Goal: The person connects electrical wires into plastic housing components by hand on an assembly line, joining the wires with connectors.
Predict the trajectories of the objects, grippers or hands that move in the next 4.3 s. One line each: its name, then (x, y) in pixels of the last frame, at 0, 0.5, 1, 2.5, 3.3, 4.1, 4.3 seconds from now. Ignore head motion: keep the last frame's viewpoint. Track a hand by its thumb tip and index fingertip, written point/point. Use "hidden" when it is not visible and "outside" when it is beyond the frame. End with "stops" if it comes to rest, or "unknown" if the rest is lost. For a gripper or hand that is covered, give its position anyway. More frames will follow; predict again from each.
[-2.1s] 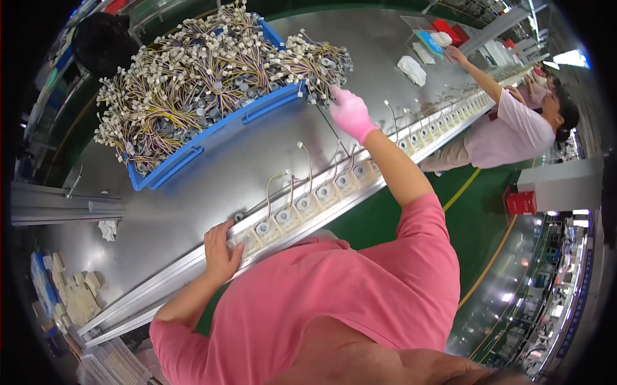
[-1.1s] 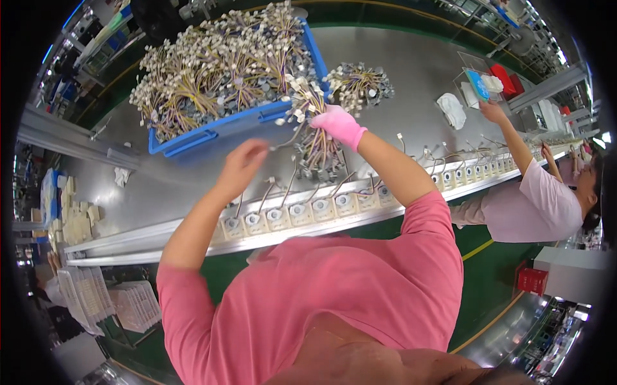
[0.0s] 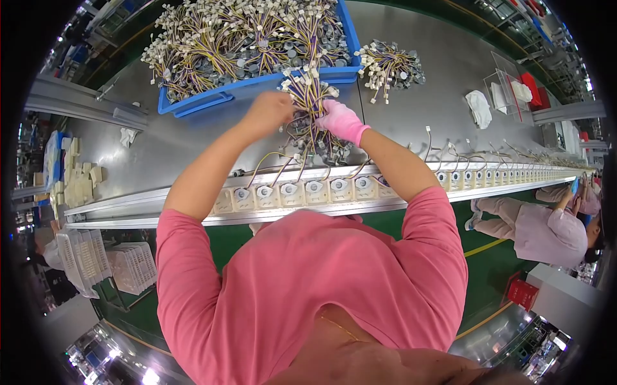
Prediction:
bundle of purple and yellow wires with connectors: (390, 67) (390, 67) (390, 67) (385, 80) (368, 112) (357, 111) (358, 117)
left hand: (291, 107)/(287, 114) (311, 130)/(310, 114) (317, 126)/(322, 118) (341, 98)/(344, 82) (367, 108)/(357, 113) (348, 105)/(352, 100) (351, 104)/(353, 105)
right hand: (318, 122)/(319, 112) (329, 118)/(321, 114) (345, 91)/(342, 94) (379, 80)/(385, 71) (371, 114)/(364, 111) (385, 113)/(381, 111) (393, 110)/(391, 106)

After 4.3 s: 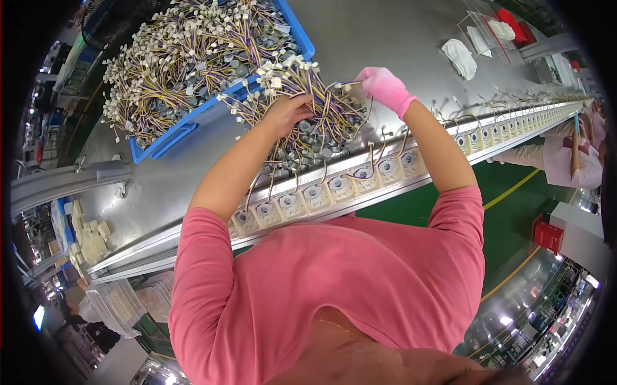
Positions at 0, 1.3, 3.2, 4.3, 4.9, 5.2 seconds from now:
single wire with gray cap and white connector: hidden hidden (157, 193) (179, 212) (180, 217) (193, 208)
left hand: (310, 95)/(314, 95) (328, 100)/(326, 93) (182, 185)/(190, 202) (217, 222)/(211, 222) (219, 220)/(217, 212) (220, 219)/(217, 214)
right hand: (359, 88)/(356, 84) (334, 93)/(328, 90) (164, 129)/(160, 90) (226, 226)/(218, 205) (210, 237)/(194, 225) (227, 219)/(205, 202)

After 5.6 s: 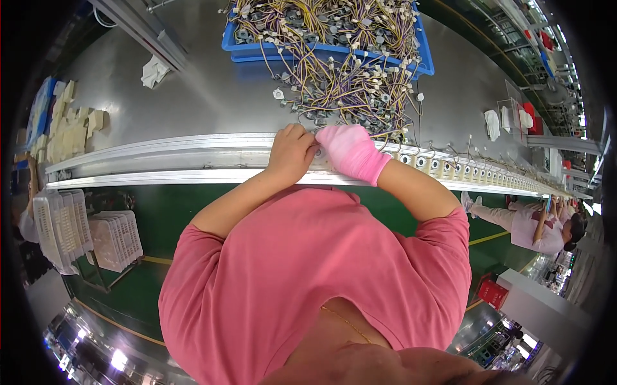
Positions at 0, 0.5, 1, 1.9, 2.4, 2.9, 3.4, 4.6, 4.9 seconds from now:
single wire with gray cap and white connector: (310, 126) (313, 126) (317, 132) (320, 131) (336, 139) (336, 139) hidden hidden hidden
single wire with gray cap and white connector: hidden hidden hidden hidden hidden (336, 59) (282, 113) (284, 172) (285, 172)
left hand: (315, 149)/(312, 144) (317, 151)/(314, 146) (315, 149)/(314, 143) (317, 151)/(318, 145) (318, 150)/(316, 140) (356, 69)/(354, 30) (280, 94)/(296, 99) (285, 151)/(287, 143) (287, 151)/(288, 140)
right hand: (329, 148)/(328, 141) (336, 159)/(323, 128) (326, 142)/(328, 138) (334, 149)/(338, 148) (361, 110)/(360, 107) (334, 49)/(329, 50) (299, 126)/(303, 98) (295, 157)/(292, 140) (291, 158)/(288, 140)

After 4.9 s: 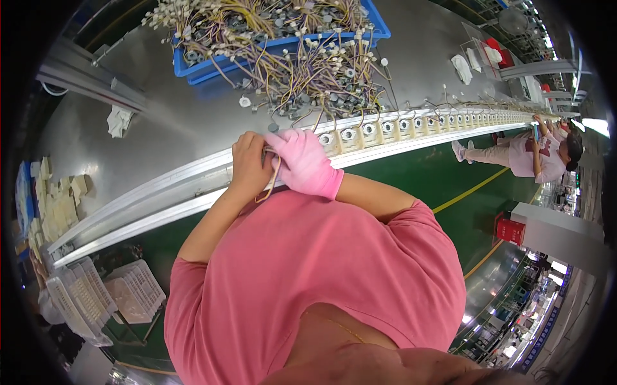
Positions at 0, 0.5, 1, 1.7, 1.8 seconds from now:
single wire with gray cap and white connector: (274, 175) (277, 130) (265, 145) (275, 141) (276, 140)
right hand: (276, 160)/(267, 143) (307, 95)/(310, 62) (286, 151)/(279, 141) (286, 143)/(288, 140) (287, 142)/(289, 139)

